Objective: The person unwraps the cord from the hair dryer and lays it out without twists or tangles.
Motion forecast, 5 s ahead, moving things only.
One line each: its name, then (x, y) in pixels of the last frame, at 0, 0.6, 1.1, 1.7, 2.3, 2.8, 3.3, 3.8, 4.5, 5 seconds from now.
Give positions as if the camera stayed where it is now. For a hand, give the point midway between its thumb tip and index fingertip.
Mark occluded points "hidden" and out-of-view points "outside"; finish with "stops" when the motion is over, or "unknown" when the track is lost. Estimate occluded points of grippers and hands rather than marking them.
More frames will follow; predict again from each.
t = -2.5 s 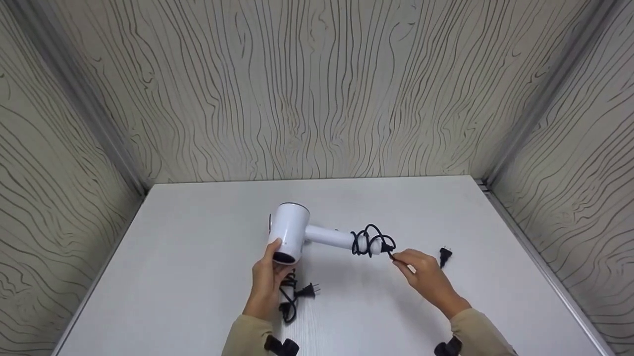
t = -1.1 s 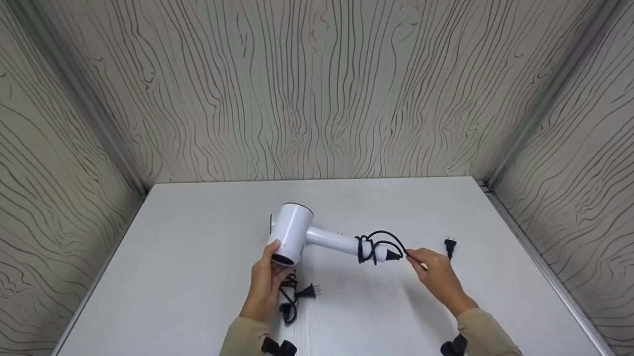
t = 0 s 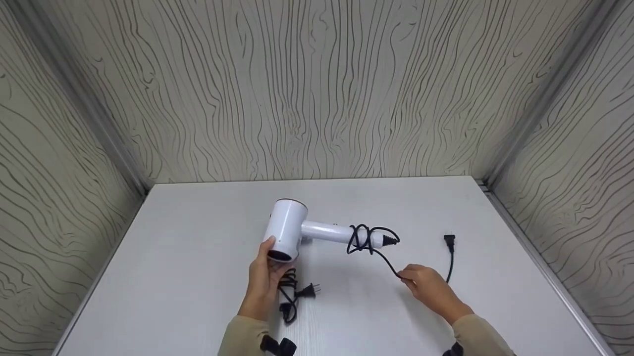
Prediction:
right hand: (407, 285) (403, 297) (403, 302) (408, 308) (408, 310) (403, 307) (401, 300) (393, 285) (384, 280) (380, 287)

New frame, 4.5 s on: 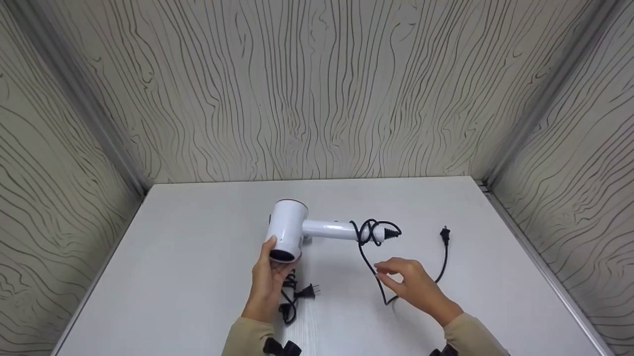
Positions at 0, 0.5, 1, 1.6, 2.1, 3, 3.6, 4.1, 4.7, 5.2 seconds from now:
right hand: (382, 280) (378, 288) (382, 288) (393, 282) (403, 272) (413, 266) (418, 267) (417, 277) (413, 294) (414, 307)

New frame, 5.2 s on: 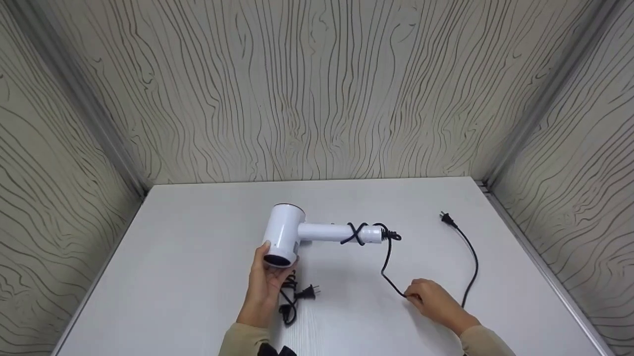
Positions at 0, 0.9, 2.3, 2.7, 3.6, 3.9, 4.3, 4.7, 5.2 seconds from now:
right hand: (413, 307) (421, 313) (417, 305) (412, 297) (401, 274) (398, 274) (394, 275) (394, 274) (400, 269)

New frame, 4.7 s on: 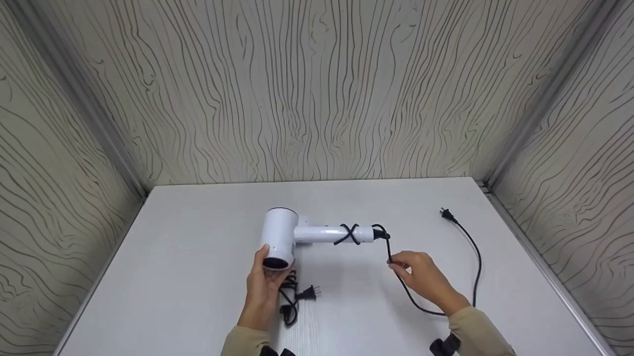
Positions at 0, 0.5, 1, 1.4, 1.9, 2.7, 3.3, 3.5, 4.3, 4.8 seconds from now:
right hand: (395, 275) (401, 270) (406, 269) (407, 273) (405, 282) (400, 305) (399, 314) (398, 314) (399, 308) (400, 306)

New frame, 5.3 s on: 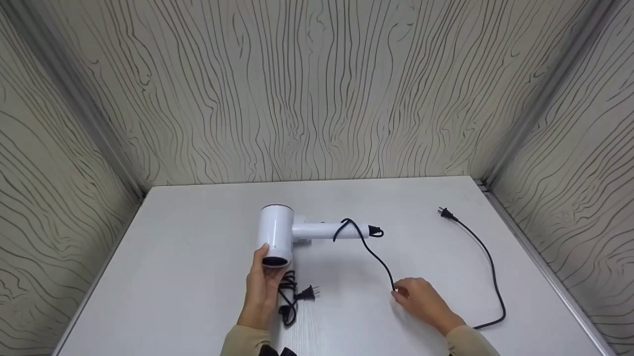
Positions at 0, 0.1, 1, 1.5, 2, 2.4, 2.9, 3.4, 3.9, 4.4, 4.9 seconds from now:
right hand: (400, 301) (399, 299) (395, 279) (388, 275) (389, 274) (393, 274) (402, 268) (406, 264) (405, 268) (398, 279) (391, 295)

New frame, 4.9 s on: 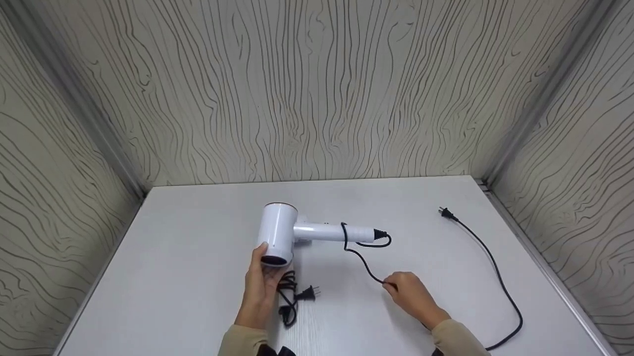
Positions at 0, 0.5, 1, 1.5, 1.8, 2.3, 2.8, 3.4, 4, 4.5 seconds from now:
right hand: (391, 296) (385, 305) (384, 308) (382, 305) (381, 303) (378, 294) (375, 284) (376, 280) (384, 276) (394, 268)

